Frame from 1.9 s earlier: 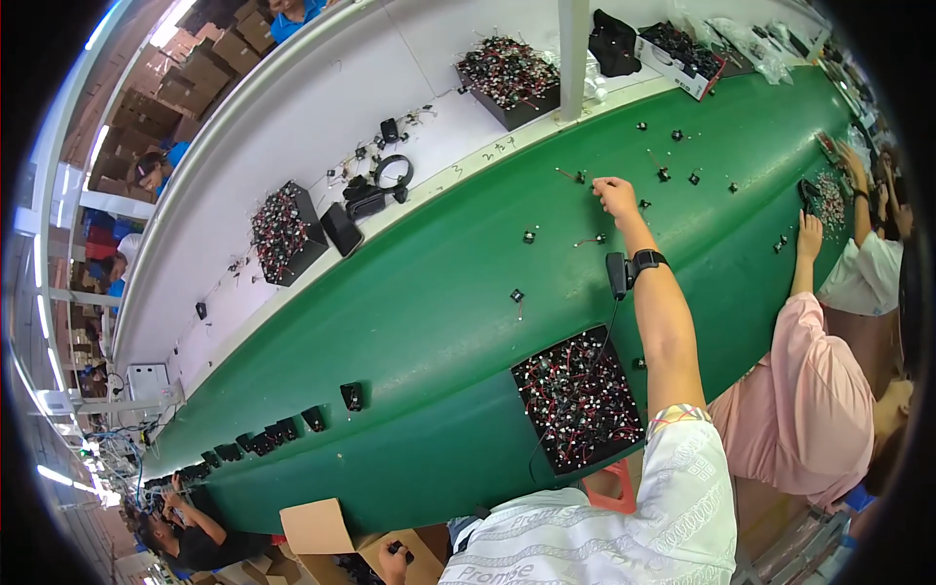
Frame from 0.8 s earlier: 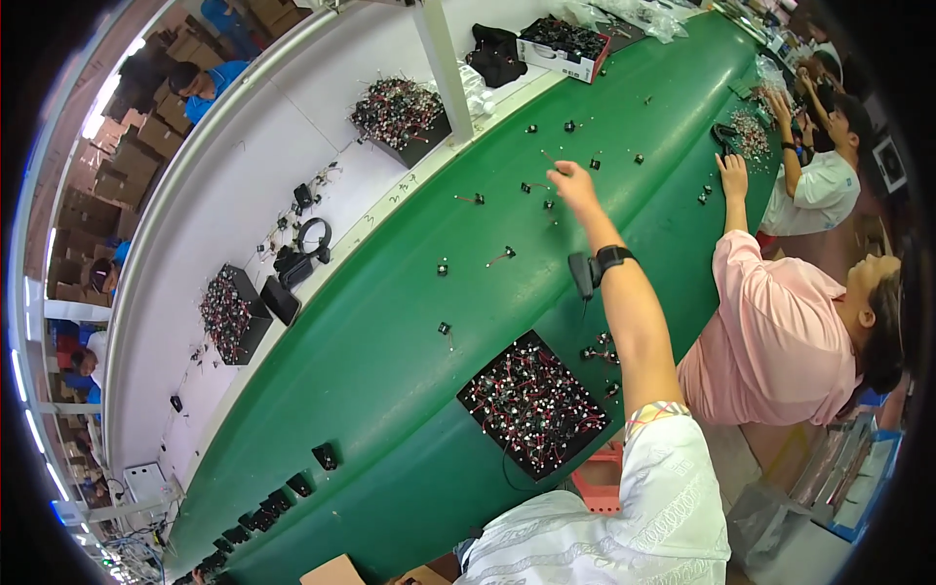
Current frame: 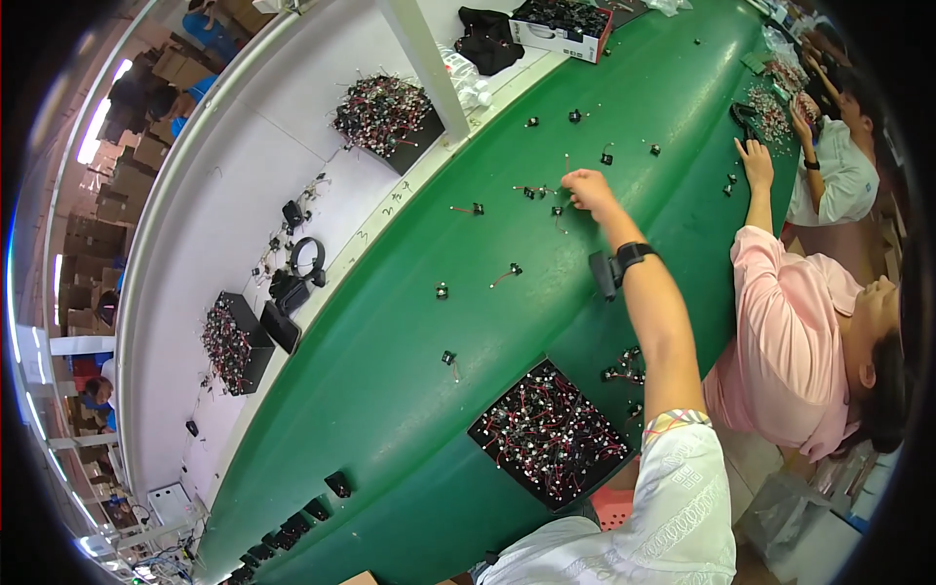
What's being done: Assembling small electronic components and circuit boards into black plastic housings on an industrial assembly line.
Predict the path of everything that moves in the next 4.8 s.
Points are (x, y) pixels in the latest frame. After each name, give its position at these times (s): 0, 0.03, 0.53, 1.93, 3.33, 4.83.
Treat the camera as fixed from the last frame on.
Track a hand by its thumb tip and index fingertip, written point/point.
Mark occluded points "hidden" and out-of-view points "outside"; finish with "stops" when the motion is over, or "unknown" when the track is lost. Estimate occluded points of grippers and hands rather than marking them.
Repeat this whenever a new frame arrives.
black plastic housing: hidden hidden hidden (432, 561) (405, 572) (411, 572)
small wired circuit board: (448, 357) (448, 357) (448, 357) (448, 357) outside outside
left hand: outside outside outside (430, 568)/(431, 561) outside outside
right hand: (574, 173)/(575, 174) (582, 166)/(582, 169) (570, 132)/(565, 113) (486, 276)/(504, 279) outside outside

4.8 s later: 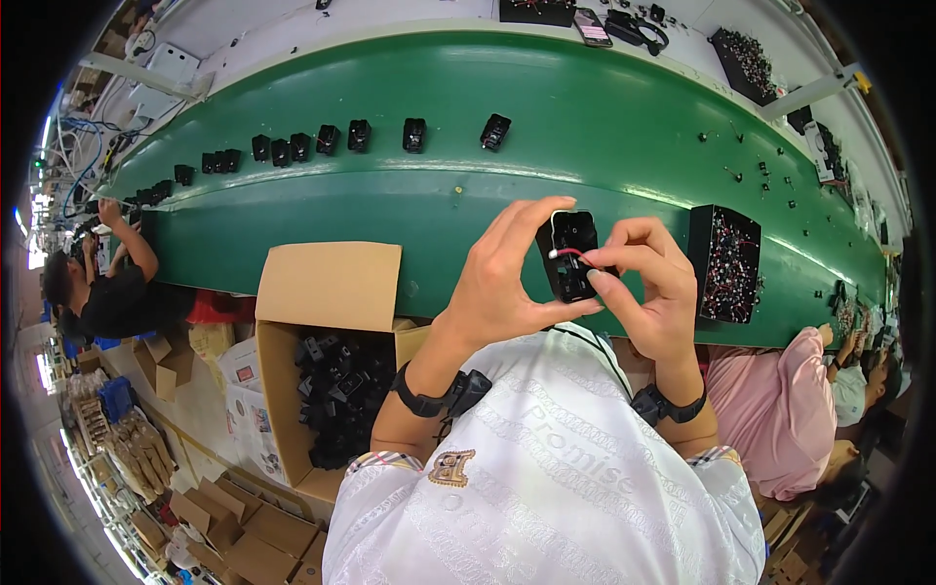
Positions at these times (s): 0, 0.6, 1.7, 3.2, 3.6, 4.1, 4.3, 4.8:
black plastic housing: (570, 254) (572, 252) (583, 253) (515, 138) stops
small wired circuit board: (702, 136) (702, 136) (702, 136) (702, 136) (702, 136) (663, 140) (639, 182) (642, 220)
left hand: (592, 300)/(572, 203) (591, 297)/(569, 202) (614, 300)/(599, 194) (385, 339)/(387, 343) (368, 339)/(372, 343) (359, 354)/(355, 357) (294, 351)/(289, 356) (482, 273)/(472, 232)
right hand: (602, 282)/(601, 263) (596, 282)/(599, 267) (613, 286)/(593, 273) (617, 159)/(629, 145) (691, 148)/(708, 138) (663, 144)/(664, 140) (641, 181)/(641, 177) (645, 232)/(659, 226)

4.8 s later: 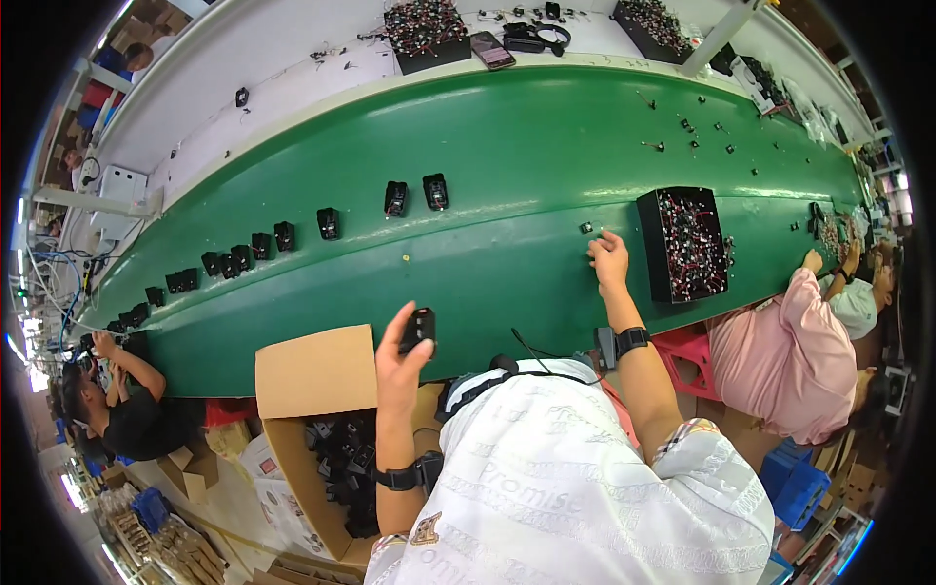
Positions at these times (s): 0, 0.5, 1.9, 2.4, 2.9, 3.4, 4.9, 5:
black plastic housing: (418, 331) (450, 316) (498, 323) (520, 337) (511, 329) (500, 320) (464, 191) (464, 191)
small wired circuit board: hidden hidden (493, 367) (508, 388) (503, 374) (487, 360) hidden hidden
small wired circuit board: (586, 228) (555, 222) hidden hidden hidden hidden hidden hidden
left hand: (427, 344)/(409, 306) (476, 352)/(442, 288) (422, 408)/(490, 324) (448, 379)/(521, 336) (423, 361)/(512, 333) (410, 343)/(509, 313) (387, 438)/(378, 429) (383, 444)/(373, 435)
right hand: (592, 239)/(606, 228) (562, 219)/(561, 218) (502, 378)/(497, 362) (531, 380)/(510, 374) (519, 371)/(510, 359) (525, 391)/(501, 353) (580, 156)/(579, 140) (600, 157)/(600, 140)

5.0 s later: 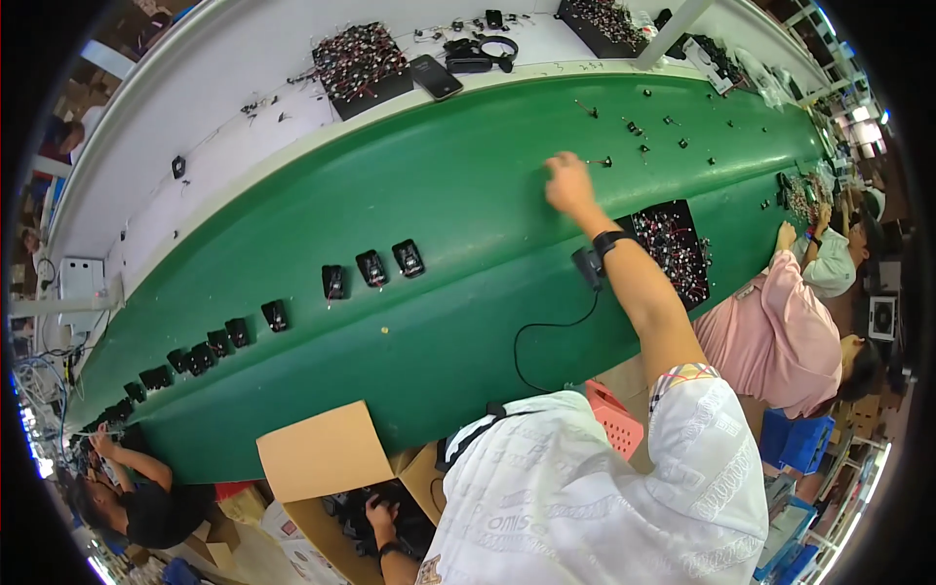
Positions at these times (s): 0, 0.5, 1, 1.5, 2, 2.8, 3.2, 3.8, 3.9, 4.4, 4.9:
black plastic housing: (380, 503) (298, 456) (489, 402) (501, 463) (515, 479) (521, 480) (504, 426) (507, 416) (507, 417) (518, 407) (526, 413)
small wired circuit board: (607, 161) (547, 171) (535, 417) (516, 482) (506, 501) (516, 503) (530, 489) (542, 488) (542, 488) (556, 477) (563, 478)
left hand: (385, 502)/(374, 494) (321, 460)/(289, 435) (494, 435)/(486, 367) (498, 502)/(505, 423) (491, 511)/(526, 437) (505, 508)/(536, 441) (509, 419)/(492, 422) (508, 407)/(495, 419) (506, 409)/(496, 419) (518, 399)/(511, 408) (529, 402)/(516, 413)
right hand: (546, 185)/(543, 166) (549, 176)/(548, 171) (551, 400)/(550, 398) (537, 453)/(534, 455) (526, 465)/(524, 467) (532, 463)/(538, 469) (539, 454)/(542, 446) (544, 446)/(550, 439) (545, 444)/(552, 438) (558, 435)/(564, 432) (557, 435)/(567, 432)

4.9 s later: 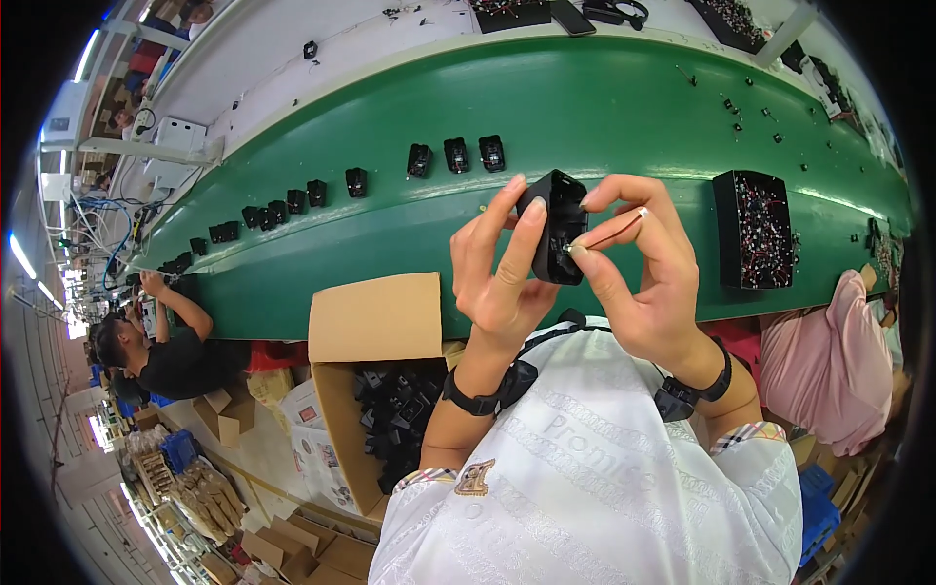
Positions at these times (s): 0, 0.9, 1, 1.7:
black plastic housing: (556, 227) (573, 219) (577, 220) (576, 142)
small wired circuit board: (569, 247) (578, 233) (582, 233) hidden
left hand: (564, 234)/(541, 198) (586, 235)/(568, 194) (592, 238)/(573, 195) (422, 385)/(418, 388)
right hand: (583, 257)/(594, 250) (595, 263)/(597, 242) (590, 267)/(598, 241) (575, 163)/(583, 148)

